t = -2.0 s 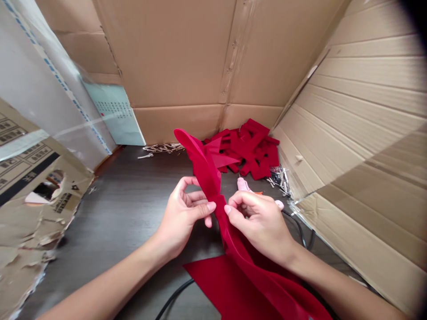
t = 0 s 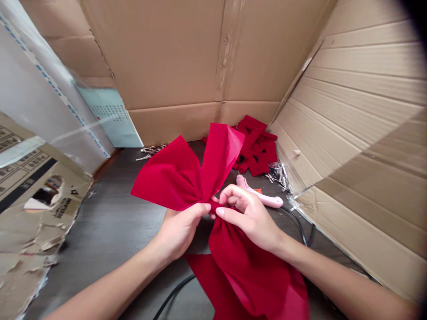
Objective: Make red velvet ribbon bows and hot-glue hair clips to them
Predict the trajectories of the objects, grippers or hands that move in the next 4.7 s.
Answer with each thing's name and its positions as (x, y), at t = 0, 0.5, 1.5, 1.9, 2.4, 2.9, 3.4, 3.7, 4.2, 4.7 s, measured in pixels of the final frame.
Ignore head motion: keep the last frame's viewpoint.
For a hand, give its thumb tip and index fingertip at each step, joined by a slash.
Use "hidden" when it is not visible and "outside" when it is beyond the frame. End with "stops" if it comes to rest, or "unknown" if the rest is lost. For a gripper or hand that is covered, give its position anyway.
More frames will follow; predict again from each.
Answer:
left hand: (214, 205)/(213, 200) (217, 208)/(217, 193) (225, 218)/(216, 205) (225, 217)/(214, 209) (227, 217)/(215, 211) (227, 217)/(217, 208) (228, 216)/(216, 212) (227, 215)/(215, 212) (229, 216)/(218, 207) (230, 217)/(220, 211)
right hand: (216, 209)/(224, 207) (214, 209)/(224, 207) (222, 213)/(219, 215) (220, 211)/(224, 218) (221, 212)/(222, 215) (222, 210)/(221, 215) (223, 211)/(223, 216) stops

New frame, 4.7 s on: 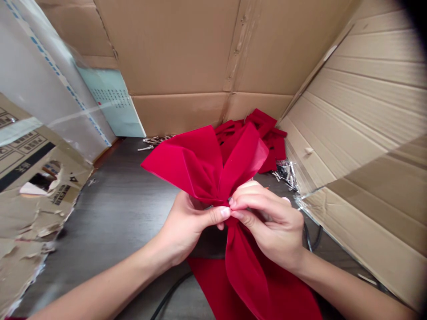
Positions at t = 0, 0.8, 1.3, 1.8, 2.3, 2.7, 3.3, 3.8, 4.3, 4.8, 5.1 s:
left hand: (241, 214)/(227, 206) (241, 214)/(225, 201) (245, 221)/(231, 207) (246, 219)/(232, 208) (245, 220)/(232, 212) (245, 220)/(232, 210) (245, 220)/(231, 215) (245, 218)/(232, 212) (243, 214)/(229, 205) (238, 211)/(222, 201) (233, 204)/(219, 199)
right hand: (232, 208)/(232, 215) (232, 211)/(232, 214) (234, 212)/(235, 219) (236, 214)/(238, 215) (236, 214)/(236, 218) (238, 214)/(236, 219) (238, 214)/(237, 223) (237, 212)/(237, 219) (235, 211)/(237, 214) (233, 209)/(232, 217) (237, 209)/(237, 217)

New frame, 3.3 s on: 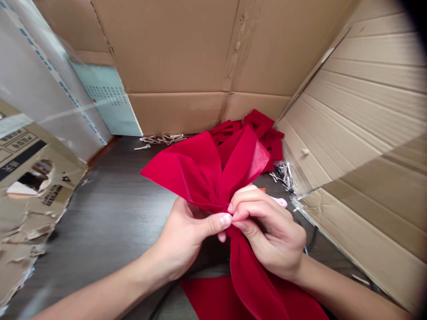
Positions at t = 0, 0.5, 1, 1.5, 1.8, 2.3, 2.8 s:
red velvet ribbon bow: (228, 210) (227, 209) (226, 208) (220, 206) stops
left hand: (243, 222)/(228, 217) (243, 221)/(229, 214) (240, 217)/(227, 207) (235, 213)/(220, 203) (230, 206)/(217, 200) (221, 201)/(213, 196) (226, 204)/(215, 199)
right hand: (235, 216)/(234, 226) (234, 214)/(234, 221) (233, 213)/(234, 216) (230, 211)/(229, 219) (234, 211)/(234, 219) (239, 198)/(242, 199) (227, 207)/(229, 209)

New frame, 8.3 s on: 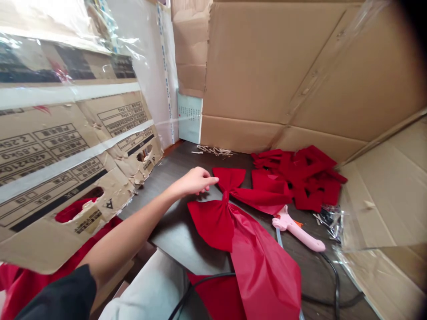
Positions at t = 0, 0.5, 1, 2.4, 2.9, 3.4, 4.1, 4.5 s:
red velvet ribbon bow: (225, 196) (223, 193) (217, 173) (212, 164) (215, 175) (213, 179) (211, 175) (213, 180)
left hand: (221, 184)/(212, 190) (228, 195)/(222, 194) (227, 173)/(221, 174) (213, 158)/(215, 161) (220, 173)/(214, 174) (219, 179)/(212, 178) (220, 172)/(213, 175) (217, 181)/(210, 182)

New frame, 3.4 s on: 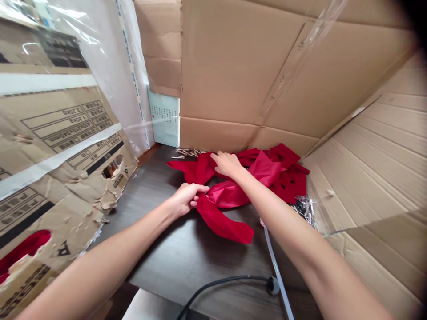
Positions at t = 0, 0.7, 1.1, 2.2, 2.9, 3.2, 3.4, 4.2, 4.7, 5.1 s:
metal hair clip: hidden hidden hidden (213, 155) (212, 204) (214, 205) (215, 205) (215, 203) (215, 205) (216, 207)
left hand: (208, 189)/(201, 189) (208, 181)/(201, 185) (205, 190)/(199, 194) (195, 191)/(200, 193) (185, 192)/(202, 190) (188, 191)/(203, 188) (191, 192)/(204, 188) stops
right hand: (215, 167)/(210, 160) (213, 169)/(211, 162) (219, 162)/(217, 161) (210, 158)/(208, 156) (211, 202)/(204, 192) (213, 203)/(203, 192) (213, 203)/(203, 192) (211, 201)/(203, 189) (211, 203)/(201, 190) (211, 203)/(201, 193)

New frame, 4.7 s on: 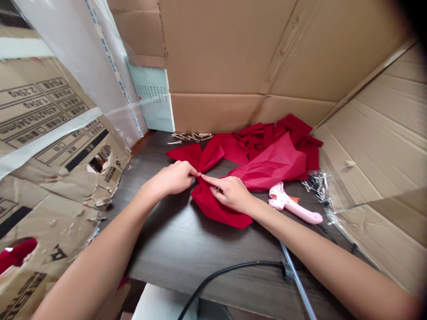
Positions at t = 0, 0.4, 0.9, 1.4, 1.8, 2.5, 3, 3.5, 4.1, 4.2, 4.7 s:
pink hot glue gun: (288, 204) (288, 204) (288, 204) (288, 204) (288, 204) (288, 204) (288, 204) (288, 204) (284, 196) (287, 198) (361, 182)
metal hair clip: (218, 189) (218, 191) (215, 193) (215, 195) (216, 193) (269, 187) (298, 180) (248, 203) (248, 187) (243, 184) (236, 182)
left hand: (189, 179)/(201, 178) (192, 179)/(205, 180) (194, 181)/(203, 178) (200, 175)/(198, 170) (200, 176)/(198, 171) (203, 177)/(194, 171) (202, 176)/(195, 169) (253, 208)/(254, 200) (237, 189)/(246, 198) (243, 190)/(246, 193) (241, 196)/(241, 185)
right hand: (213, 188)/(201, 176) (213, 188)/(201, 179) (213, 189)/(200, 178) (213, 190)/(198, 177) (215, 189)/(200, 181) (253, 186)/(247, 190) (286, 179)/(279, 173) (254, 206)/(249, 208) (293, 205)/(286, 198) (303, 209)/(291, 206) (348, 192)/(333, 184)

